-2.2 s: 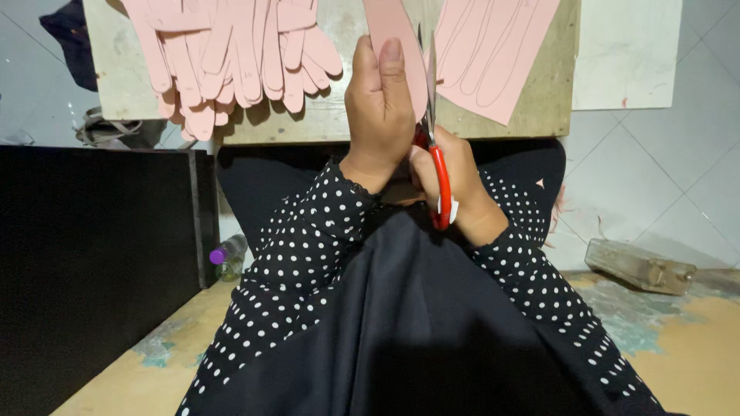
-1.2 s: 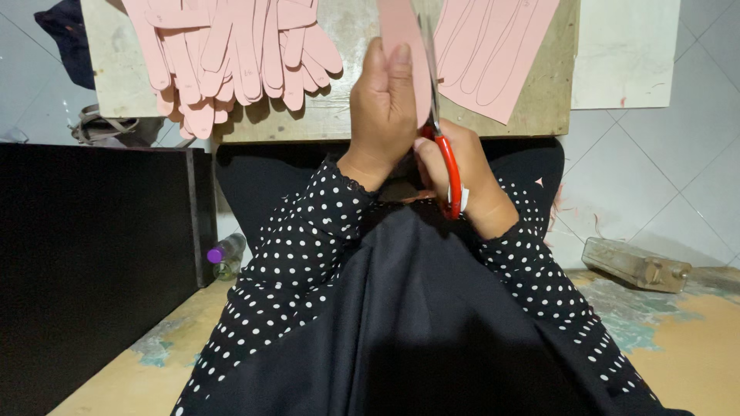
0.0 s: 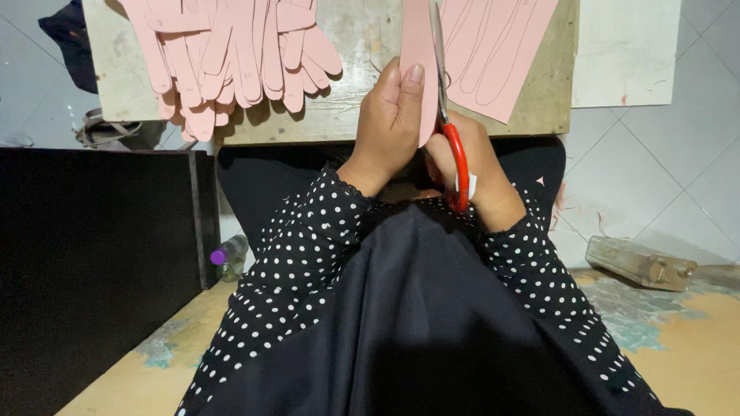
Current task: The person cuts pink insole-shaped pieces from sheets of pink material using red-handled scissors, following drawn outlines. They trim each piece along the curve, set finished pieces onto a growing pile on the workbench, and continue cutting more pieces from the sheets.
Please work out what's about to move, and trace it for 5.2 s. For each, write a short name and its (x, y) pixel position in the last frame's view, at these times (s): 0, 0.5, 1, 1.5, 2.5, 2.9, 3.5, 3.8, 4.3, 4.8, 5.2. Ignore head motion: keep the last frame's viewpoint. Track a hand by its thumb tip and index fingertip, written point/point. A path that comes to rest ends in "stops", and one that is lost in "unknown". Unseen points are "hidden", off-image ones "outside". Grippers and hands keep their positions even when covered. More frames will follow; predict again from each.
red-handled scissors: (445, 118) (442, 120) (457, 113) (458, 124) (521, 98) (535, 95) (508, 71) (505, 68) (501, 73) (494, 91) (501, 106)
pink insole-shaped strip: (421, 52) (416, 57) (440, 68) (413, 75) (391, 100) (212, 39) (233, 17) stops
pink sheet with drawn outlines: (494, 52) (494, 52) (494, 52) (494, 52) (494, 52) (494, 52) (494, 52) (494, 52) (501, 35) outside outside
thin pink trimmings: hidden hidden (411, 80) (411, 80) (411, 80) (411, 80) (441, 91) hidden hidden hidden hidden
left hand: (417, 73)/(427, 68) (414, 75)/(430, 80) (434, 93)/(447, 93) (411, 71)/(411, 62) (339, 86)/(332, 80) (211, 35)/(196, 31) (465, 121)/(432, 51) (496, 190)/(500, 162) (459, 39)/(430, 23) outside outside
right hand: (433, 138)/(424, 145) (426, 128)/(421, 146) (435, 121)/(430, 122) (425, 147)/(423, 129) (487, 102)/(488, 112) (505, 97)/(515, 100) (484, 79)/(506, 73) (481, 78)/(503, 74) (480, 75)/(500, 70) (468, 94)/(474, 91) (481, 125)/(472, 87)

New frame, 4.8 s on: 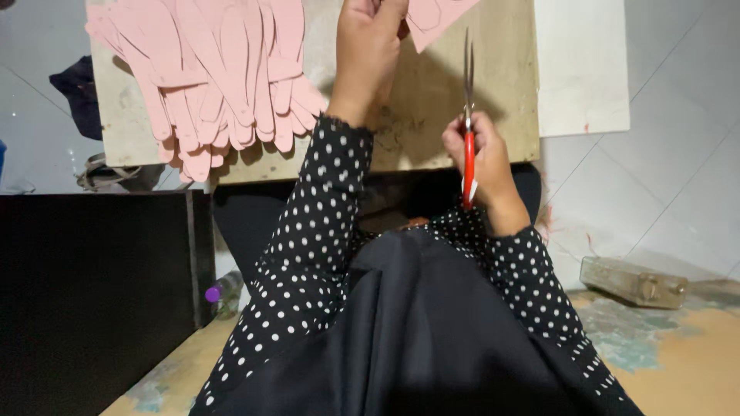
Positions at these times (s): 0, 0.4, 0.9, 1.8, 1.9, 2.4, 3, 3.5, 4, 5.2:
red-handled scissors: (468, 125) (471, 138) (492, 138) (469, 155) (469, 156) (446, 163) (447, 154) (453, 158) (452, 158) (443, 150)
pink sheet with drawn outlines: (439, 9) (467, 40) (449, 41) (463, 50) (467, 55) (487, 52) (487, 48) (495, 58) (496, 62) (499, 77)
left hand: outside (426, 40)/(424, 45) (449, 72)/(438, 53) (426, 83)/(427, 67) (427, 82)/(426, 71) (410, 59)/(410, 55) (423, 50)/(423, 46) (435, 58)/(430, 51) (437, 69)/(430, 74) (438, 75)/(427, 92)
right hand: (444, 128)/(450, 125) (454, 156)/(445, 123) (477, 156)/(456, 119) (457, 180)/(442, 152) (459, 179)/(441, 156) (428, 171)/(421, 147) (429, 164)/(425, 169) (436, 166)/(429, 177) (435, 164)/(429, 179) (429, 165)/(411, 178)

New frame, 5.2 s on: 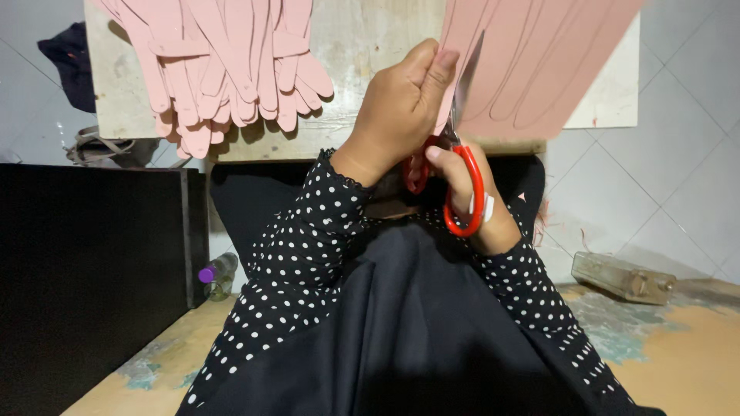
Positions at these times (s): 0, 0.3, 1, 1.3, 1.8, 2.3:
red-handled scissors: (451, 136) (454, 135) (464, 132) (461, 129) (435, 142) (444, 142)
pink sheet with drawn outlines: (528, 55) (527, 50) (540, 55) (528, 51) (486, 59) (481, 54)
left hand: (453, 57)/(438, 75) (451, 56)/(443, 71) (456, 67)/(457, 80) (444, 56)/(445, 66) (429, 38)/(424, 47) (421, 46)/(432, 51)
right hand: (436, 151)/(416, 164) (438, 151)/(423, 158) (442, 143)/(430, 156) (439, 141)/(430, 157) (421, 155)/(409, 166) (419, 154)/(413, 165)

